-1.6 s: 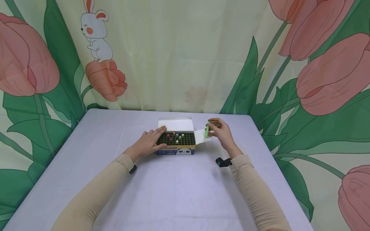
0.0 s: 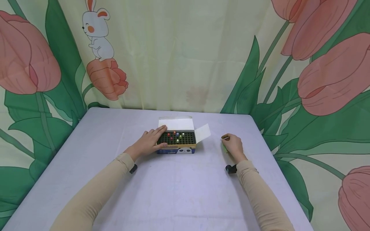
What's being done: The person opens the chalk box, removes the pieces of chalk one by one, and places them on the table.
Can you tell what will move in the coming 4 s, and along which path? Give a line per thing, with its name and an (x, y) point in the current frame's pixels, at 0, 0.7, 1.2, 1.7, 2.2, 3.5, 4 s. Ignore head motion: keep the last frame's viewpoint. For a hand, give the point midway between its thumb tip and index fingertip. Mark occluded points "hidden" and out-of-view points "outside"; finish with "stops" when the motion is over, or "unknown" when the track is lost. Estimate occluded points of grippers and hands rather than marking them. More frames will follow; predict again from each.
right hand: (225, 139) (230, 142) (231, 143) (231, 143) (233, 137) (203, 109) (192, 120)

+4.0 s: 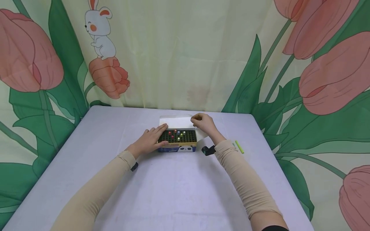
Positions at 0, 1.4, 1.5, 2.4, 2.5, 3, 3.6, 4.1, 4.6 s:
right hand: (193, 119) (186, 133) (185, 133) (185, 131) (185, 131) (186, 130) (188, 127) (189, 125) (192, 123)

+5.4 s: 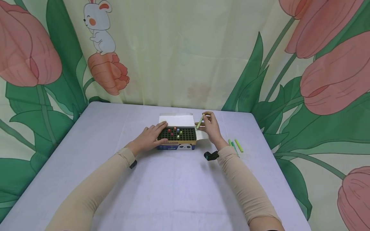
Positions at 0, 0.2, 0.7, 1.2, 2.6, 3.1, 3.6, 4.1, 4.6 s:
pale green chalk stick: (200, 122) (203, 123) (210, 126) (217, 129) (225, 143) (227, 144) (229, 145) stops
right hand: (205, 114) (208, 115) (215, 118) (223, 122) (227, 135) (229, 137) (230, 139) stops

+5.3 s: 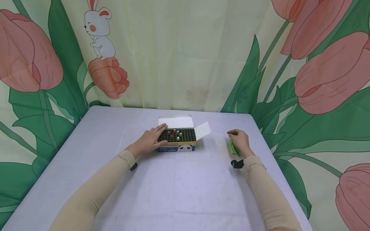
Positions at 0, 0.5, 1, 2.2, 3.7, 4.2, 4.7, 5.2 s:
right hand: (231, 133) (225, 119) (212, 109) (183, 128) (182, 135) (182, 134) (181, 133) (182, 131)

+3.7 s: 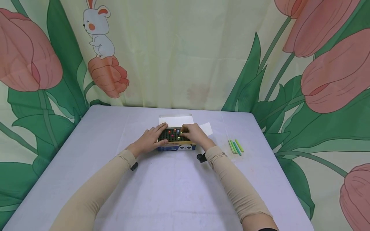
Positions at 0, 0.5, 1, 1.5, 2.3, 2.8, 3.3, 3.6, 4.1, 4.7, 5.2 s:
yellow-green chalk stick: (182, 133) (181, 133) (181, 132) (181, 131) (182, 131) (184, 128) (184, 128) (186, 125) (198, 117) (209, 116) (216, 126)
right hand: (182, 134) (182, 133) (182, 132) (182, 130) (184, 126) (187, 122) (188, 122) (191, 119) (203, 109) (214, 107) (221, 118)

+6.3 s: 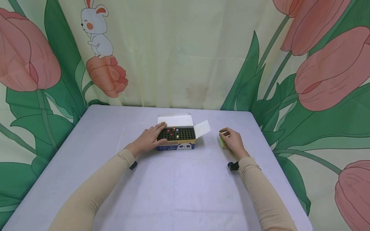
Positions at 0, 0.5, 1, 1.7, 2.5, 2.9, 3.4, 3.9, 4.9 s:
right hand: (222, 133) (223, 136) (225, 139) (226, 138) (226, 135) (226, 124) (221, 98) (199, 96) (178, 121)

